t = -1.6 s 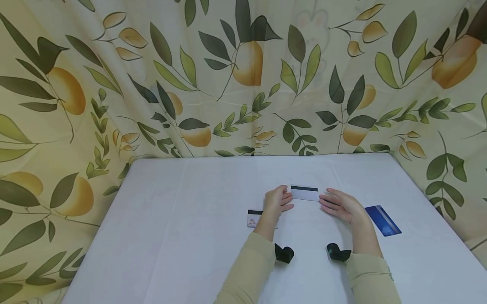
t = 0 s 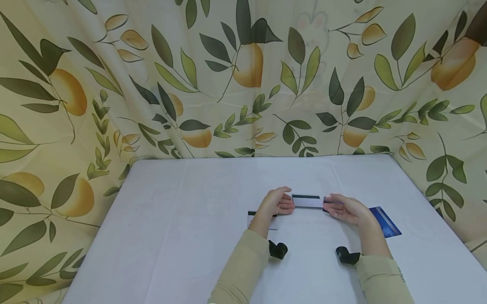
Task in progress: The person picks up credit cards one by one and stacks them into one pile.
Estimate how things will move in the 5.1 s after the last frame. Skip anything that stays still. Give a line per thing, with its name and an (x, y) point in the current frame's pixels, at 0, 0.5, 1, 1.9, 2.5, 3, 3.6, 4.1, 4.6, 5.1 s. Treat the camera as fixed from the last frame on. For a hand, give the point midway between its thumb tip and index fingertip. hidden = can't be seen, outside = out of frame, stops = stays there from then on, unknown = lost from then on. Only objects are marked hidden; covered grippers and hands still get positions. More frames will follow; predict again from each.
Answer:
white card with black stripe: (307, 201) (308, 201) (307, 196) (300, 191) (291, 192) (281, 195) (272, 203) (268, 208) (263, 215) (263, 219)
left hand: (300, 194) (303, 199) (303, 196) (296, 190) (285, 191) (275, 194) (267, 203) (263, 208) (259, 214) (258, 219)
right hand: (335, 195) (332, 197) (331, 195) (325, 192) (316, 193) (305, 197) (297, 204) (292, 210) (286, 217) (286, 221)

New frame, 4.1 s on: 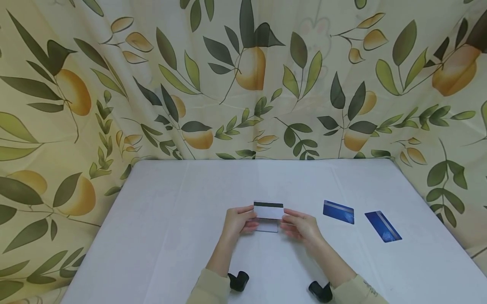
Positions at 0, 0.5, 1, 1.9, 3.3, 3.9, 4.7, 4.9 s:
white card with black stripe: (269, 210) (263, 217) (263, 220) (263, 222) (263, 224) (263, 224) (268, 223) (268, 223)
left hand: (263, 210) (259, 216) (259, 220) (258, 222) (257, 222) (257, 221) (274, 212) (285, 210)
right hand: (292, 212) (287, 219) (286, 223) (285, 224) (284, 224) (285, 225) (310, 224) (320, 223)

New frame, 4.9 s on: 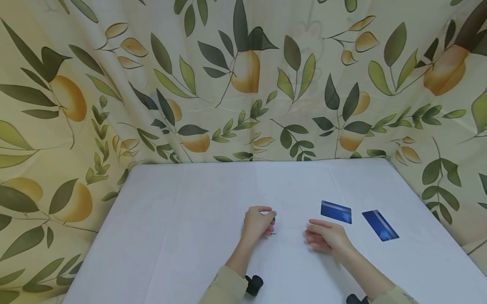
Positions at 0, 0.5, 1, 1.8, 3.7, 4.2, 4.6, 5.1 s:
left hand: (282, 211) (304, 207) (315, 202) (324, 201) (329, 209) (328, 212) stops
right hand: (317, 223) (344, 216) (362, 214) (368, 215) unknown

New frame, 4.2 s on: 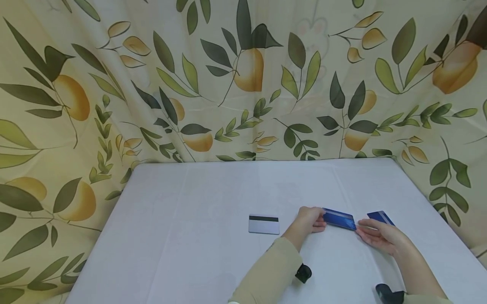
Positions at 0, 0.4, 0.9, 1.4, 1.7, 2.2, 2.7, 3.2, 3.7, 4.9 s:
blue card with gray stripe: (339, 220) (337, 220) (336, 217) (331, 214) (325, 212) (312, 209) (295, 210) (282, 210) (272, 215) (263, 223)
left hand: (332, 213) (332, 216) (330, 214) (324, 212) (318, 209) (306, 209) (289, 210) (276, 212) (266, 217) (258, 225)
right hand: (369, 221) (365, 223) (361, 224) (355, 221) (349, 217) (335, 213) (320, 213) (307, 214) (296, 218) (286, 224)

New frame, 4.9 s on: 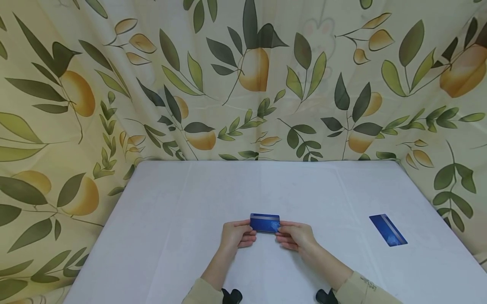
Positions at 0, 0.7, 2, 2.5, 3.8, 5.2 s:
left hand: (260, 225) (260, 225) (259, 226) (267, 222) (321, 223) (364, 215)
right hand: (288, 225) (288, 226) (290, 227) (310, 226) (369, 221) unknown

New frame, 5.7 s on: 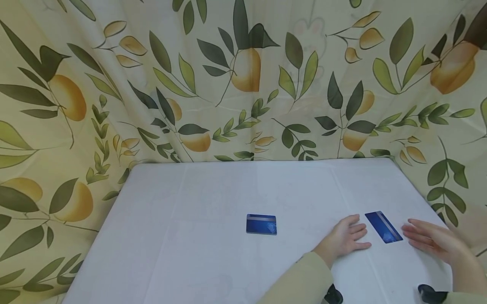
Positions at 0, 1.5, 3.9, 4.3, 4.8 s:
blue card with gray stripe: (384, 227) (378, 226) (367, 234) (361, 231) (351, 224)
left hand: (368, 218) (374, 220) (363, 227) (357, 227) (347, 221)
right hand: (417, 219) (407, 222) unknown

